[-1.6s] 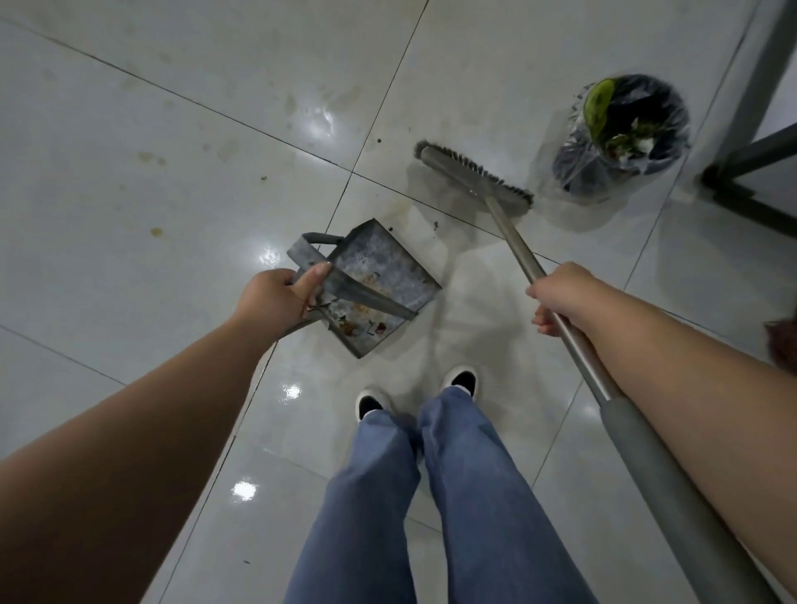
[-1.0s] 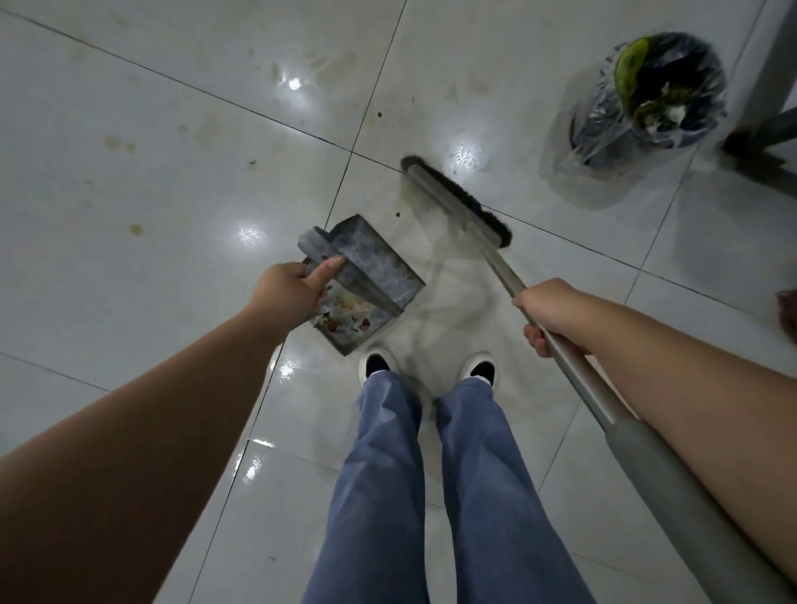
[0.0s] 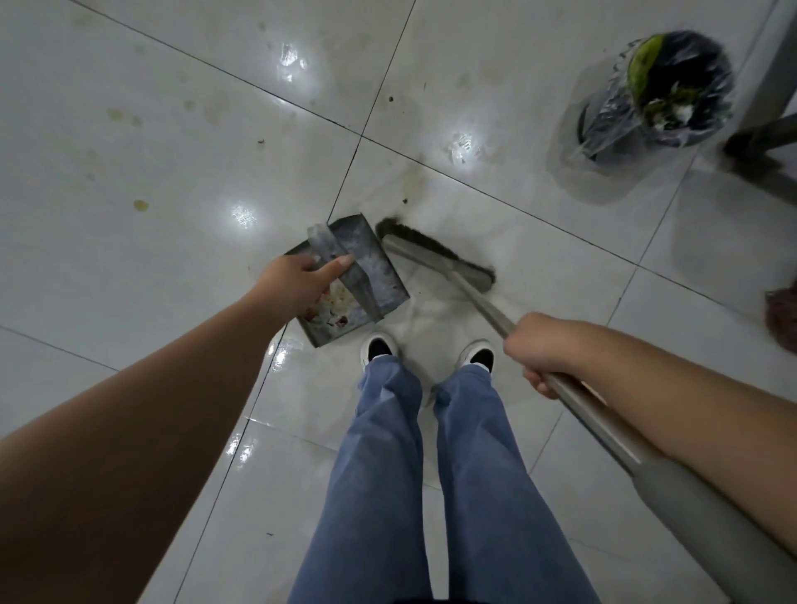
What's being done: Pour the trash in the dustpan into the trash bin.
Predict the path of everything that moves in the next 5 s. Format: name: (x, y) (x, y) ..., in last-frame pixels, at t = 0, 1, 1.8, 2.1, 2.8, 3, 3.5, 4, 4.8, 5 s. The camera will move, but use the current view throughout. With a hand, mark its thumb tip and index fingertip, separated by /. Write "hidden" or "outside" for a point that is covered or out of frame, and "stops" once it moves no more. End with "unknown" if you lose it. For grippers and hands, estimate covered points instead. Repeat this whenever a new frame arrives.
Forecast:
gray metal dustpan with tall handle: (352, 281) (376, 400) (679, 450) outside outside outside outside outside outside outside
broom with steel pole and gray grip: (504, 326) (601, 331) outside outside outside outside outside outside outside outside
left hand: (351, 255)/(332, 283) (360, 381)/(343, 419) (701, 300)/(629, 402) outside outside outside outside outside outside outside
right hand: (518, 351)/(520, 363) (601, 345)/(618, 360) outside outside outside outside outside outside outside outside

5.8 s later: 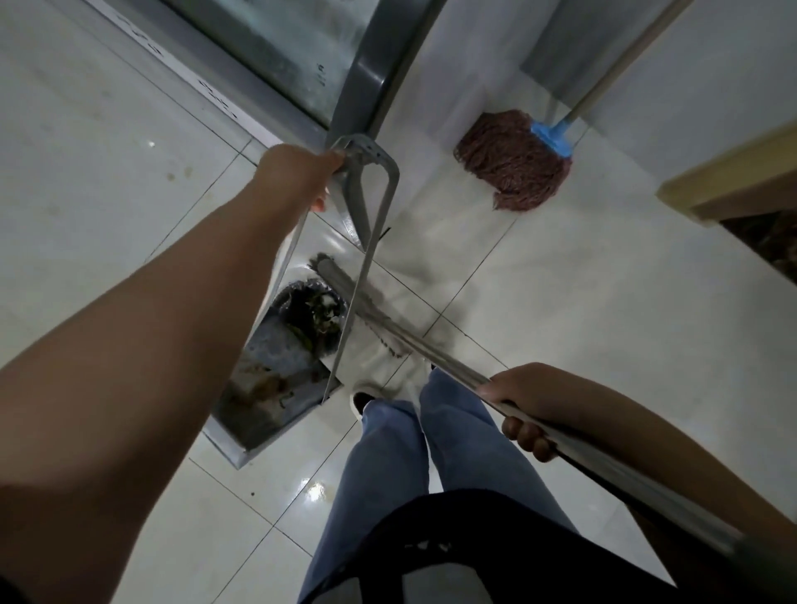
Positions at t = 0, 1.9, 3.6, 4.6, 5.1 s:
gray metal dustpan with tall handle: (276, 374) (292, 366) (280, 376) (228, 395) (215, 402)
broom with steel pole and gray grip: (471, 377) (479, 411) (498, 408) (452, 374) (438, 382)
left hand: (341, 148)/(328, 179) (331, 188)/(316, 239) (347, 201)/(331, 235) (265, 192)/(246, 254) (205, 210)/(219, 260)
right hand: (477, 385)/(500, 401) (486, 414)/(507, 438) (518, 418)/(545, 437) (459, 365)/(487, 406) (444, 377)/(466, 407)

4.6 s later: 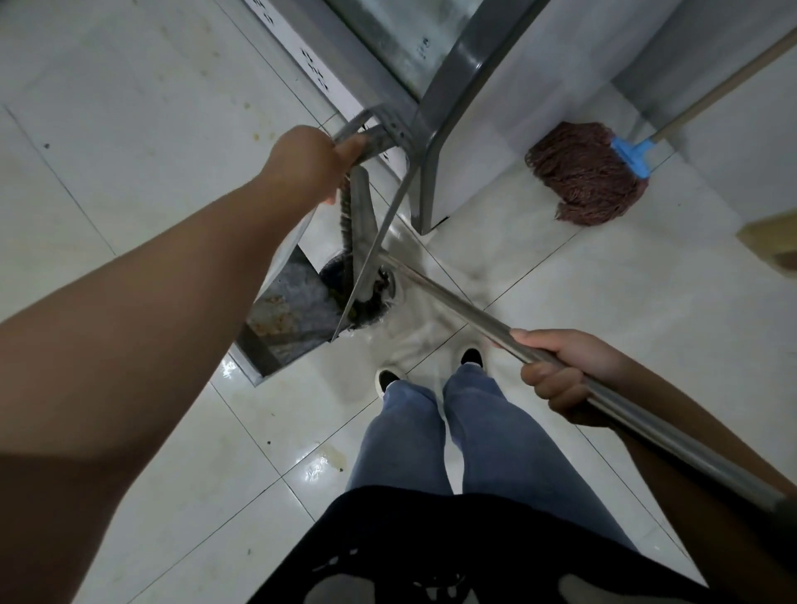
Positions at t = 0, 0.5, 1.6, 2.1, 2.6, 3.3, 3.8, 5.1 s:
gray metal dustpan with tall handle: (293, 311) (279, 316) (325, 422) (557, 516) (610, 436) (569, 307) (534, 314) (468, 399)
broom with steel pole and gray grip: (501, 334) (485, 339) (577, 374) outside outside (680, 367) (603, 352) (550, 335)
left hand: (363, 135)/(335, 188) (309, 141)/(310, 190) (206, 262)/(221, 345) (513, 408)/(491, 421) (601, 408)/(576, 389) (565, 305)/(560, 329) (532, 298)/(527, 327) (443, 391)/(448, 408)
right hand: (507, 330)/(532, 365) (491, 338)/(509, 366) (573, 365)/(605, 398) outside outside (657, 341)/(654, 362) (569, 312)/(565, 323) (554, 336)/(557, 346)

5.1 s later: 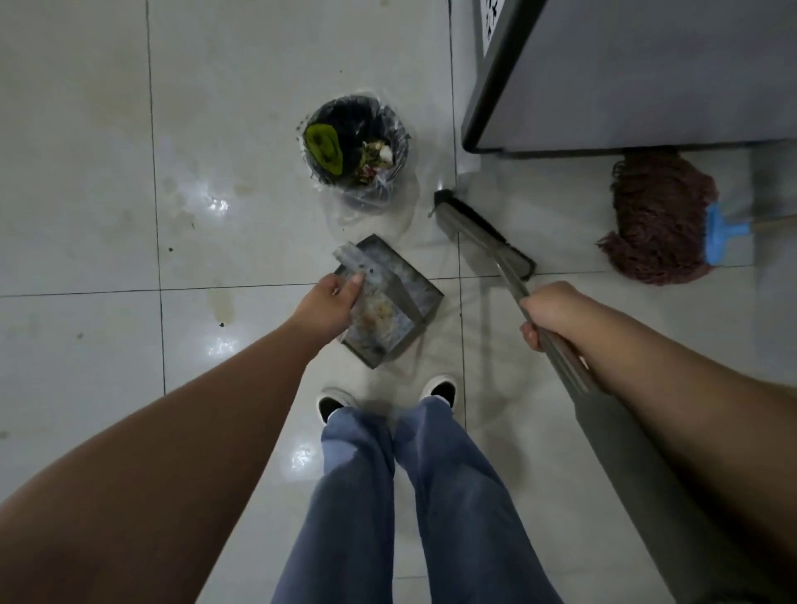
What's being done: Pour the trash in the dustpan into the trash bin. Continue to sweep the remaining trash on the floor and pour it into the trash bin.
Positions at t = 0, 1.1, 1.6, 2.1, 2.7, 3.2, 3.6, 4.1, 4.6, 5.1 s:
gray metal dustpan with tall handle: (384, 301) (302, 343) outside outside outside outside outside (417, 208) (541, 327) (525, 254)
broom with steel pole and gray grip: (523, 299) (613, 370) (756, 261) (641, 70) (563, 53) (567, 46) (629, 130) (719, 354) (615, 419) (522, 350)
left hand: (363, 269)/(355, 297) (278, 186)/(232, 256) unknown
right hand: (526, 305)/(521, 313) (613, 375)/(622, 378) (753, 258)/outside (626, 112)/(697, 48) (550, 109)/(591, 36) (554, 111)/(594, 29) (619, 145)/(657, 122) (712, 341)/(727, 365) (592, 366)/(583, 375) (526, 295)/(504, 305)

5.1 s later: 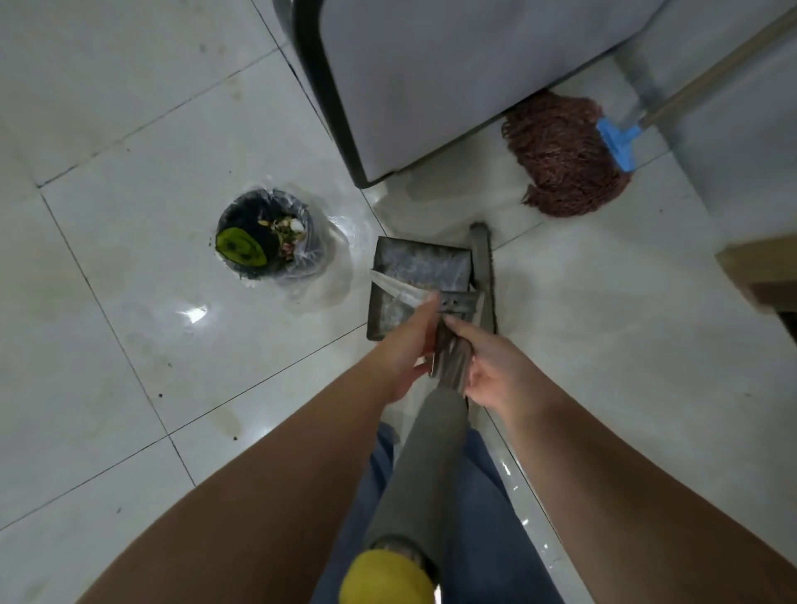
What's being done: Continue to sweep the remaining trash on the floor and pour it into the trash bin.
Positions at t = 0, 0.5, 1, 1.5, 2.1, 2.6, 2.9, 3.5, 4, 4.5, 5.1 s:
gray metal dustpan with tall handle: (417, 284) (426, 328) (480, 275) (514, 180) (490, 214) (509, 180) (509, 178) (512, 177) (506, 175) (504, 180) (484, 176)
broom with steel pole and gray grip: (457, 364) (569, 361) outside outside outside outside outside outside (789, 134) (783, 136) (768, 141)
left hand: (441, 295)/(455, 323) (435, 266)/(437, 283) (536, 172)/(512, 229) (600, 108)/(552, 126) (551, 140)/(537, 119) (571, 129)/(576, 65) (562, 81)/(558, 99) (621, 52)/(613, 56) (579, 56)/(569, 54) (563, 69)/(550, 67) (519, 64)/(510, 71)
right hand: (435, 317)/(427, 330) (543, 319)/(544, 313) (778, 195)/(771, 176) outside outside (785, 112)/outside (776, 108)/(778, 124) (753, 117)/(754, 123) (746, 134)/(746, 137) (748, 128)/(746, 140) (732, 136)/(735, 133)

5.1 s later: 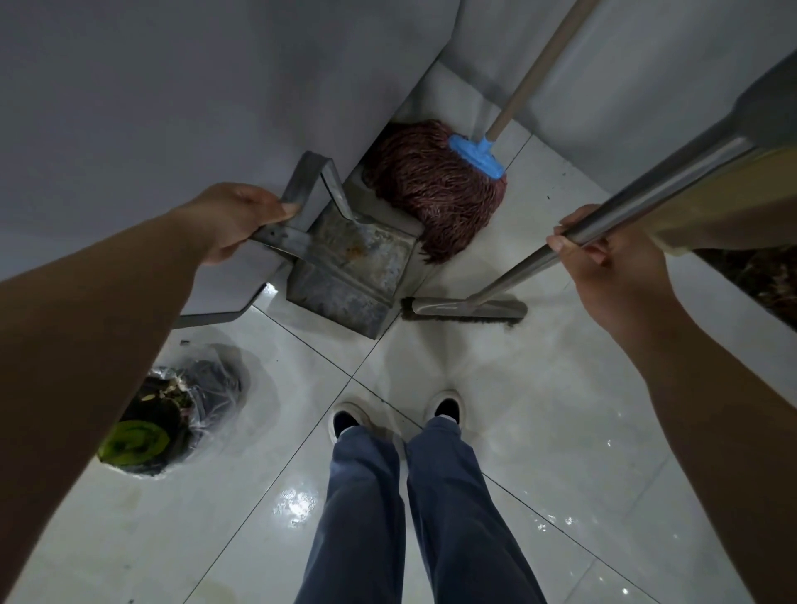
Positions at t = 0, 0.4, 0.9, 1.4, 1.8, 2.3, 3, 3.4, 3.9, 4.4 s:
gray metal dustpan with tall handle: (352, 264) (349, 268) (351, 272) (345, 275) stops
broom with steel pole and gray grip: (585, 230) (563, 252) (544, 270) (537, 298) (539, 405) (302, 418) (256, 239) (255, 218) (243, 222) (211, 337)
left hand: (302, 209)/(296, 219) (315, 231)/(312, 235) (308, 232)/(306, 226) (300, 212)/(285, 197) (290, 363)/(296, 344) (243, 475)/(297, 432) (148, 373)/(207, 351) (135, 339)/(193, 325) (76, 349)/(145, 330) (38, 558)/(84, 536)
right hand: (548, 234)/(552, 222) (526, 255)/(544, 260) (513, 269)/(520, 271) (501, 294)/(513, 288) (486, 405)/(511, 381) (252, 438)/(290, 416) (223, 239)/(256, 227) (221, 210)/(247, 199) (223, 237)/(264, 237) (153, 442)/(168, 467)

